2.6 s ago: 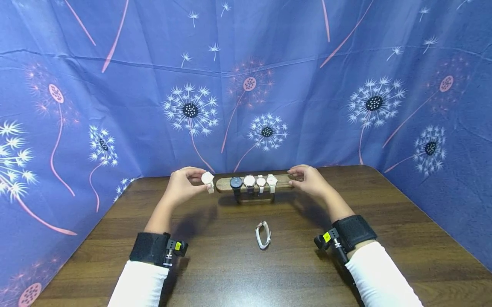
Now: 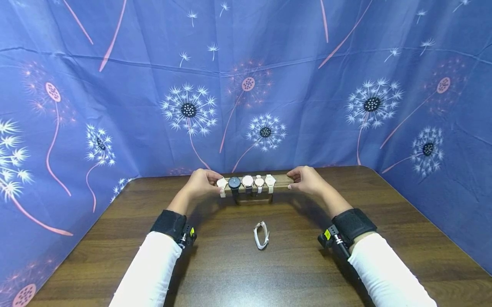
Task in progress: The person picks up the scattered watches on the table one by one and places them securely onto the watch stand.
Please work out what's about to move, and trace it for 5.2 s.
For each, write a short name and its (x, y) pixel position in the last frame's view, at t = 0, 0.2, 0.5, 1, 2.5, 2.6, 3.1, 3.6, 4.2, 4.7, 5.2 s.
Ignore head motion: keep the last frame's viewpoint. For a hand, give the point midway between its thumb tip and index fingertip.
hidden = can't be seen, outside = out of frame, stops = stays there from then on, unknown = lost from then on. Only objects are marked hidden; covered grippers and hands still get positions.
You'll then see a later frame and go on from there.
rose-gold watch with white strap: (261, 235) (261, 235) (261, 235) (261, 235) (260, 234) (261, 235) (255, 235) (249, 220) (248, 207) (246, 195) (251, 198)
left hand: (226, 186) (227, 187) (227, 187) (226, 184) (230, 194) (230, 195) (231, 196) (246, 197) (256, 207) (255, 198) (257, 200)
right hand: (293, 182) (293, 182) (293, 182) (292, 181) (264, 224) (263, 226) (263, 228) (256, 211) (256, 202) (253, 198) (257, 197)

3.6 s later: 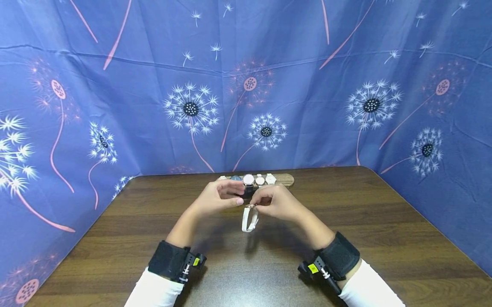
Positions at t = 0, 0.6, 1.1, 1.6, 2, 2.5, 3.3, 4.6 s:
rose-gold watch with white strap: (250, 217) (249, 205) (248, 193) (252, 196) (249, 191) (251, 192) (253, 191) (299, 175)
left hand: (247, 195) (258, 204) (256, 195) (259, 198) (255, 193) (256, 194) (255, 194) (212, 187)
right hand: (257, 209) (257, 199) (255, 196) (259, 195) (255, 193) (256, 193) (258, 192) (305, 175)

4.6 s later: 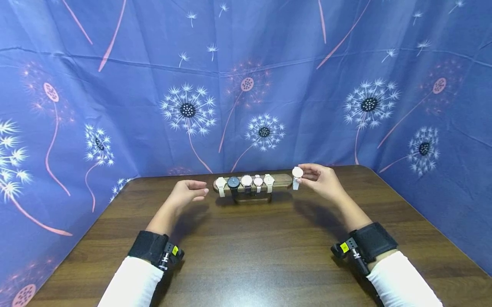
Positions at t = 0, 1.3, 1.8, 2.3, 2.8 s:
rose-gold watch with white strap: (297, 176) (291, 181) (290, 181) (289, 181) (284, 180)
right hand: (303, 175) (297, 180) (295, 180) (293, 180) (289, 180)

